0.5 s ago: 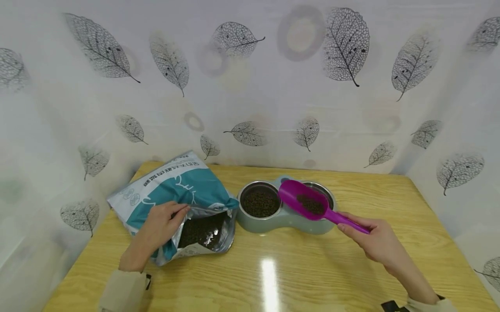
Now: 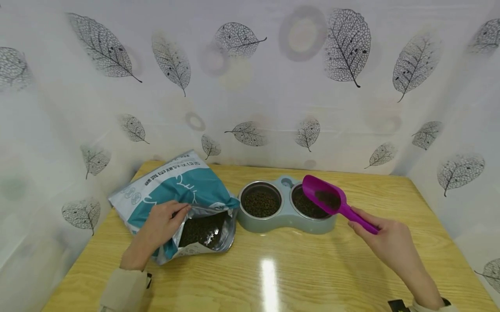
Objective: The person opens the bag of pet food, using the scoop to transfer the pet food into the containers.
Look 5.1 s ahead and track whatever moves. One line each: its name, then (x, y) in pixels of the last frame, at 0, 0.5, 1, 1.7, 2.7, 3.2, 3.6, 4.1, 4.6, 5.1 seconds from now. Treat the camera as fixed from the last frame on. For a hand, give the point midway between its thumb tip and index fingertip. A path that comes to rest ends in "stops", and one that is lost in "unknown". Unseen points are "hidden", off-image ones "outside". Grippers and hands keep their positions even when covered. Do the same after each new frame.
teal and white pet food bag: (178, 204) (179, 203) (179, 203) (179, 203) (177, 206) (177, 208) (177, 208) (176, 208) (175, 209) (163, 198)
purple plastic scoop: (332, 200) (333, 200) (333, 200) (360, 204) (371, 225) stops
left hand: (190, 208) (190, 208) (189, 208) (192, 211) (175, 253) (178, 263) (179, 264) (182, 267) (176, 270) (123, 228)
right hand: (350, 217) (347, 221) (347, 222) (370, 225) (378, 249) (369, 259) unknown

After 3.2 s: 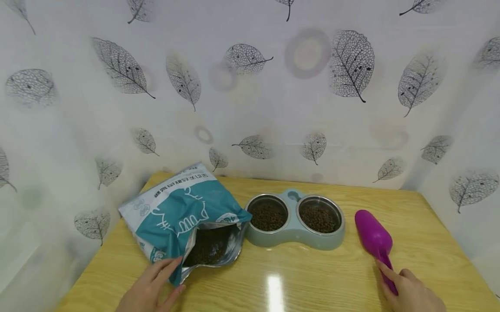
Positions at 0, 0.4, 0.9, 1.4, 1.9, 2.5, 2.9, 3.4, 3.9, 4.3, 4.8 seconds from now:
teal and white pet food bag: (184, 218) (184, 218) (184, 218) (182, 219) (171, 208) (160, 203) (161, 202) (161, 205) (164, 205) stops
left hand: (184, 274) (184, 276) (187, 278) (181, 281) (132, 237) (106, 176) (117, 176) (114, 185) (139, 179) (133, 183) (138, 181)

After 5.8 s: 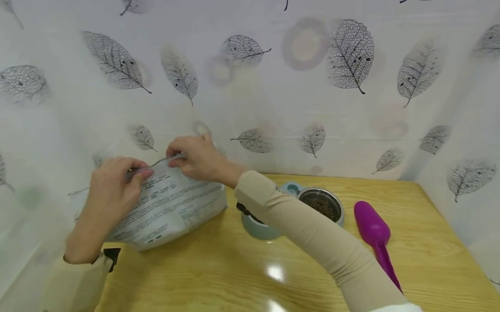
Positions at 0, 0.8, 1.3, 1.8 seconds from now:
teal and white pet food bag: (162, 205) (161, 205) (155, 195) hidden
left hand: (148, 169) (153, 167) (204, 209) unknown
right hand: (167, 162) (175, 159) (241, 162) unknown

